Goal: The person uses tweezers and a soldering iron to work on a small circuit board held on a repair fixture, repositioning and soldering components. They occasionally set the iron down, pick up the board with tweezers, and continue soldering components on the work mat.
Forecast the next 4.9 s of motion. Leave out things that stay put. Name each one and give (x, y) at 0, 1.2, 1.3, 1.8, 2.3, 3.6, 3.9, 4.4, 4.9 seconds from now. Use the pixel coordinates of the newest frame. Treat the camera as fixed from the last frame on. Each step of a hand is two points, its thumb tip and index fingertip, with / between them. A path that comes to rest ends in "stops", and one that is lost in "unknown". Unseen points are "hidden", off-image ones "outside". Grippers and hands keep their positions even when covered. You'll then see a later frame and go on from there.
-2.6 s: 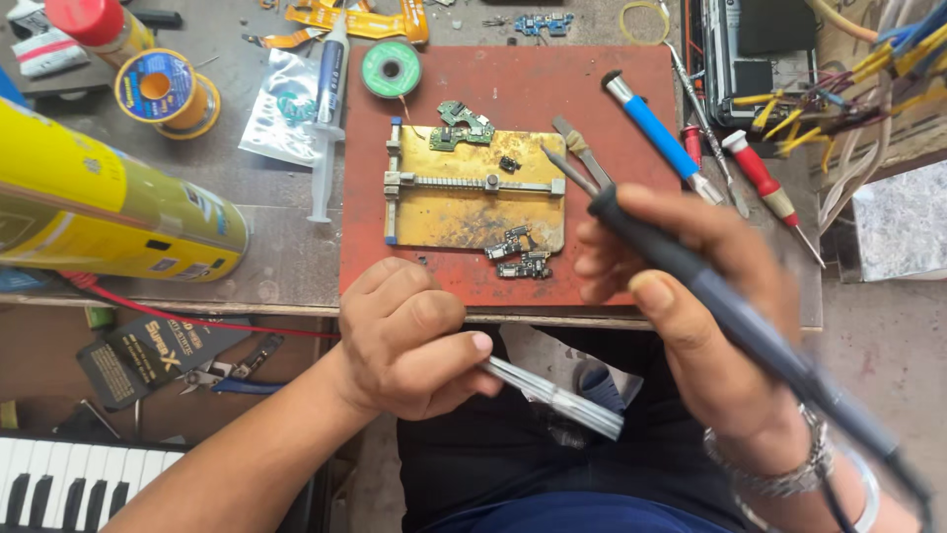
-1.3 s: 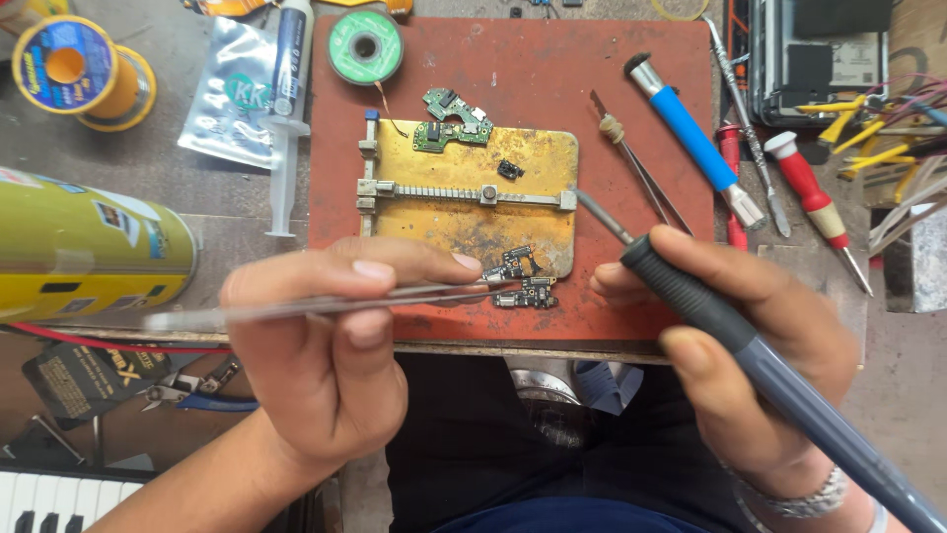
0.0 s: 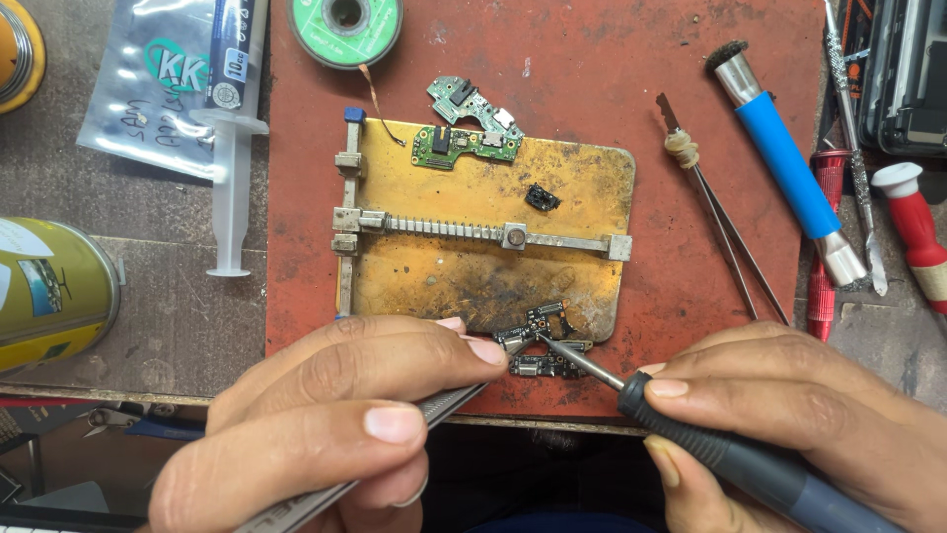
soldering iron with black and blue-grey handle: (769, 477) (774, 498) stops
long silver tweezers: (377, 452) (383, 468) (388, 468) (405, 473) (406, 474) (395, 481) stops
left hand: (432, 417)/(372, 390) (445, 429)/(377, 422) (451, 441)/(378, 428) (465, 456)/(389, 442) (475, 471)/(393, 448) (443, 463)/(384, 447) (436, 479)/(384, 447) (434, 475)/(385, 451) (452, 475)/(390, 458)

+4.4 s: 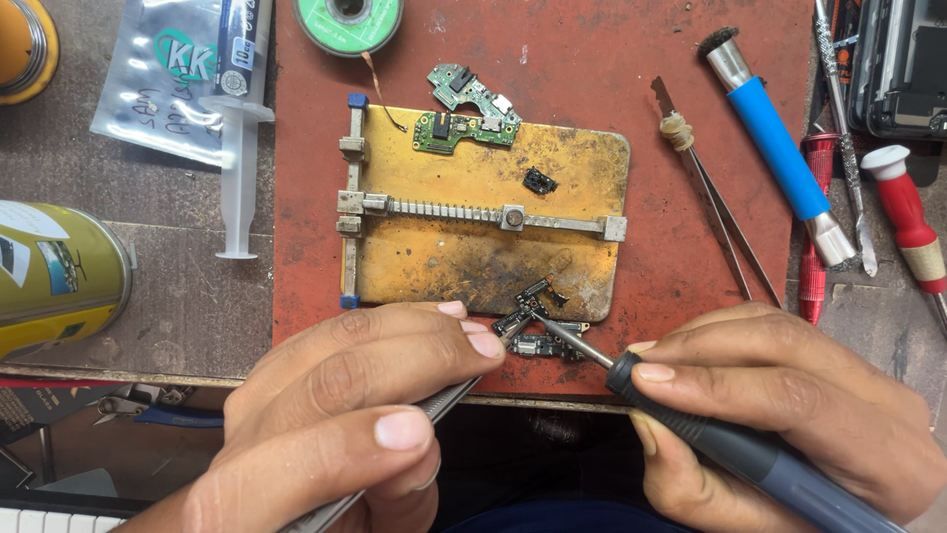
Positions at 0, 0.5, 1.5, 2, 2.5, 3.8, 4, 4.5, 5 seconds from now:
soldering iron with black and blue-grey handle: (758, 460) (762, 461) (765, 457) (766, 461) (769, 457) (771, 456) (775, 456) (808, 457) (799, 459)
long silver tweezers: (400, 438) (401, 444) (403, 447) (404, 449) (404, 450) (399, 453) (396, 452) (384, 451) (481, 461)
left hand: (434, 435)/(389, 409) (452, 437)/(393, 415) (453, 440)/(393, 422) (457, 438)/(395, 416) (459, 445)/(389, 423) (449, 434)/(388, 425) (445, 439)/(381, 420) (427, 432)/(372, 412) (512, 480)/(484, 452)
right hand: (636, 407)/(652, 351) (641, 404)/(656, 351) (639, 408)/(654, 348) (639, 412)/(654, 352) (642, 412)/(657, 351) (649, 419)/(660, 356) (655, 423)/(665, 356) (682, 393)/(712, 339) (676, 397)/(703, 350)

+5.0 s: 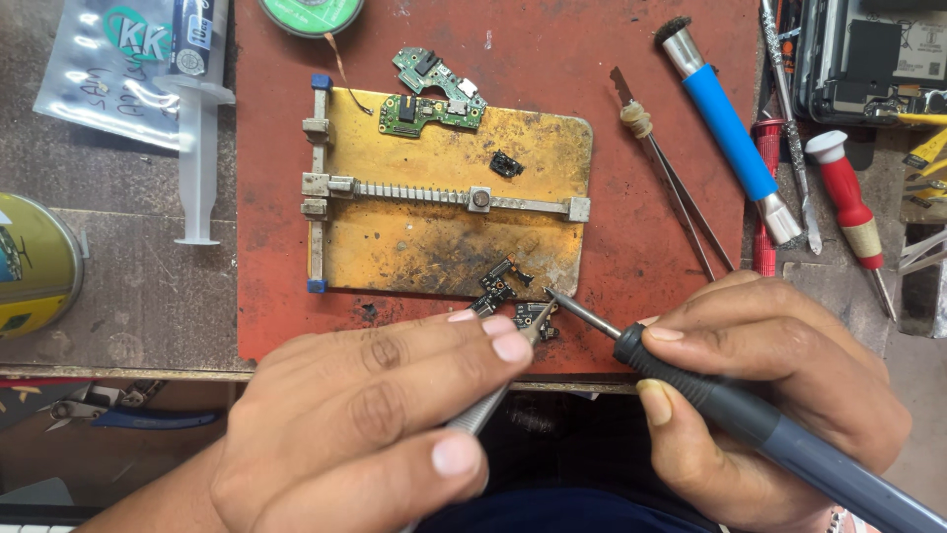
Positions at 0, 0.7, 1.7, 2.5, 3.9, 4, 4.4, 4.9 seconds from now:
soldering iron with black and blue-grey handle: (758, 423) (756, 423) (804, 412) (775, 394) (793, 406) (794, 405) (800, 406) (800, 423)
long silver tweezers: (454, 434) (430, 415) (332, 458) (417, 296) (418, 383) (413, 383) (418, 392) (423, 398)
small black circuit board: (497, 287) (497, 287) (497, 287) (496, 284) (442, 268) stops
small black circuit board: (533, 320) (533, 320) (528, 330) (524, 322) (512, 330) (504, 324) (507, 317) (508, 315)
left hand: (486, 454)/(455, 421) (477, 426)/(445, 385) (387, 420)/(333, 414) (488, 302)/(433, 276) (482, 346)/(426, 348) (473, 342)/(416, 350) (480, 334)/(426, 345) (491, 339)/(426, 356)
right hand: (644, 373)/(668, 326) (645, 375)/(671, 328) (684, 358)/(719, 318) (672, 351)/(697, 312) (685, 358)/(718, 322) (685, 358)/(718, 322) (687, 357)/(718, 325) (678, 374)/(713, 325)

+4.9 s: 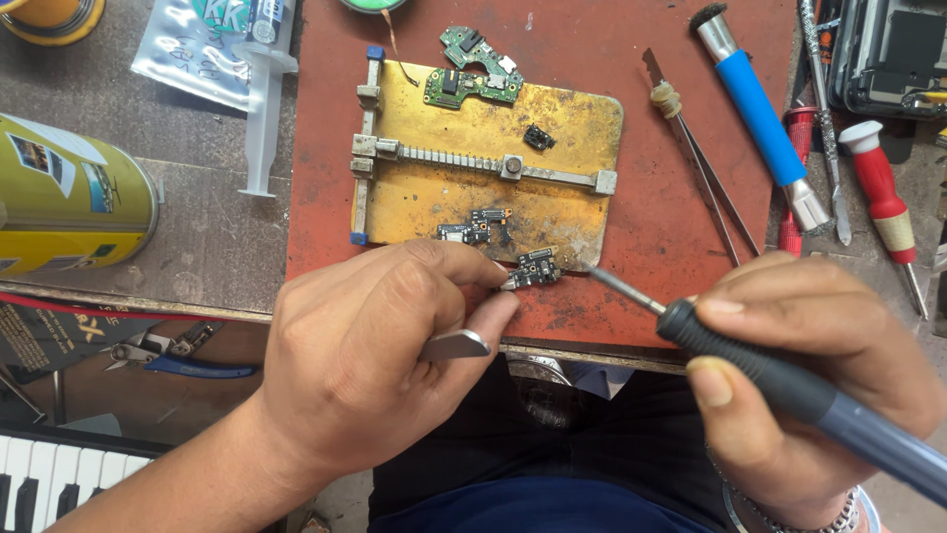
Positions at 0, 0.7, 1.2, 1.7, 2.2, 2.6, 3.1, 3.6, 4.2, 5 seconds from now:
soldering iron with black and blue-grey handle: (814, 403) (742, 422) (723, 422) (715, 424) (703, 421) (701, 422) (701, 421) (699, 419) (698, 421) hidden
long silver tweezers: (447, 346) (298, 352) (346, 387) (361, 400) (365, 392) (363, 395) (364, 400) stops
left hand: (513, 301)/(453, 305) (419, 340)/(336, 300) (448, 333)/(400, 337) (451, 346)/(397, 356) (447, 342)/(395, 351) (447, 342)/(388, 354) (448, 348)/(386, 358) (448, 347)/(380, 361) (444, 354)/(373, 368) (440, 352)/(371, 372)
right hand: (694, 352)/(732, 305) (635, 374)/(663, 327) (614, 377)/(641, 328) (610, 372)/(637, 330) (599, 371)/(632, 331) stops

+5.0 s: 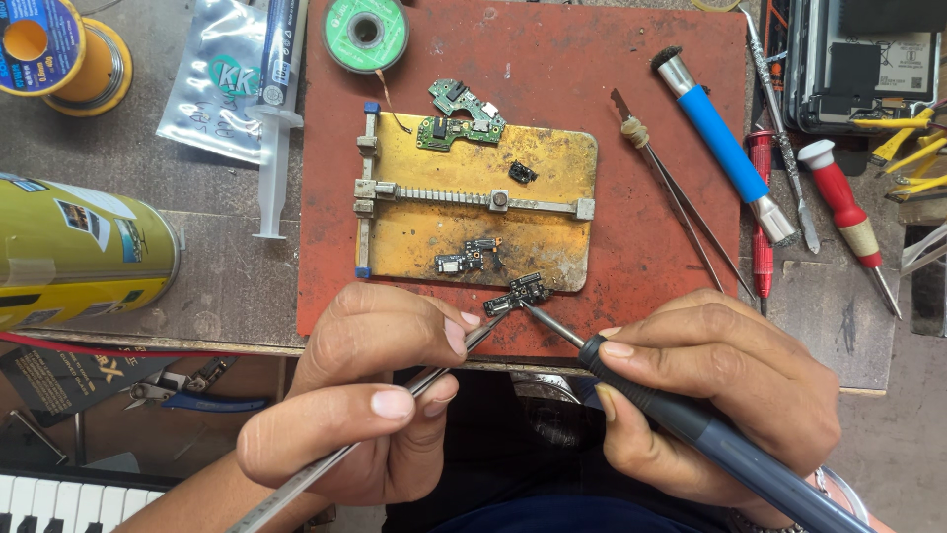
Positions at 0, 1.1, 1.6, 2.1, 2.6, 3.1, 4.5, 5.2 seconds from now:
left hand: (442, 371)/(379, 391) (444, 374)/(379, 392) (443, 375)/(378, 391) (445, 376)/(379, 395) (451, 374)/(388, 399) (455, 369)/(401, 397) (457, 374)/(388, 394) (456, 375)/(403, 400)

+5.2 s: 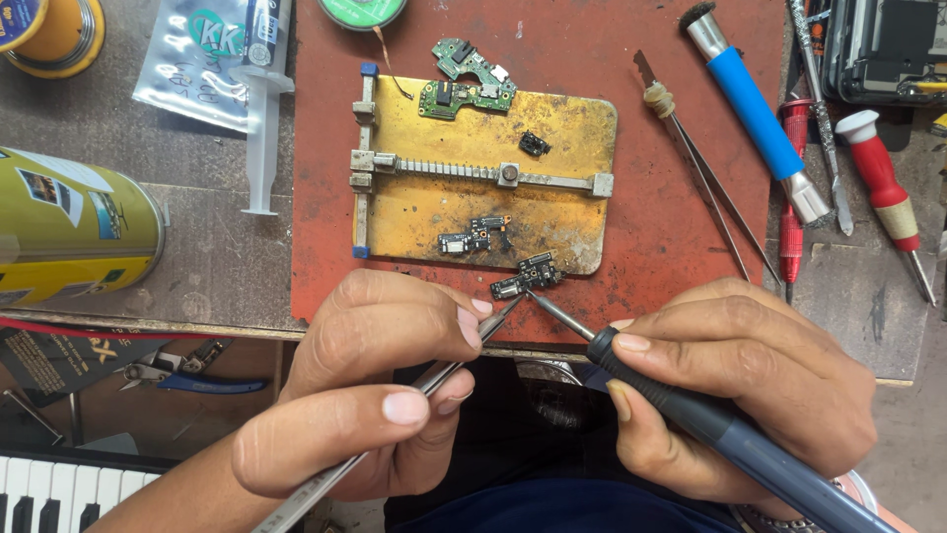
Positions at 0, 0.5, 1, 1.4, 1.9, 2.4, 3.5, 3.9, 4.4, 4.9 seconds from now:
soldering iron with black and blue-grey handle: (709, 423) (733, 431) (772, 405) (769, 404) (769, 404) (759, 400) (738, 424) (725, 419) (719, 422) (718, 427)
long silver tweezers: (388, 419) (387, 423) (404, 404) (417, 383) (424, 387) (429, 381) (343, 392) (347, 401) (359, 397) (373, 403)
left hand: (461, 362)/(405, 391) (461, 366)/(392, 397) (478, 361)/(389, 393) (498, 348)/(413, 359) (502, 352)/(417, 362) (506, 345)/(428, 358) (431, 356)/(333, 368) (437, 354)/(346, 368) (451, 352)/(366, 368) (465, 369)/(398, 376)
right hand: (609, 376)/(634, 333) (630, 376)/(657, 335) (673, 346)/(699, 311) (670, 349)/(693, 311) (667, 347)/(690, 312) (658, 343)/(684, 309) (636, 368)/(663, 326) (623, 367)/(647, 326) (620, 370)/(643, 328) (615, 374)/(642, 332)

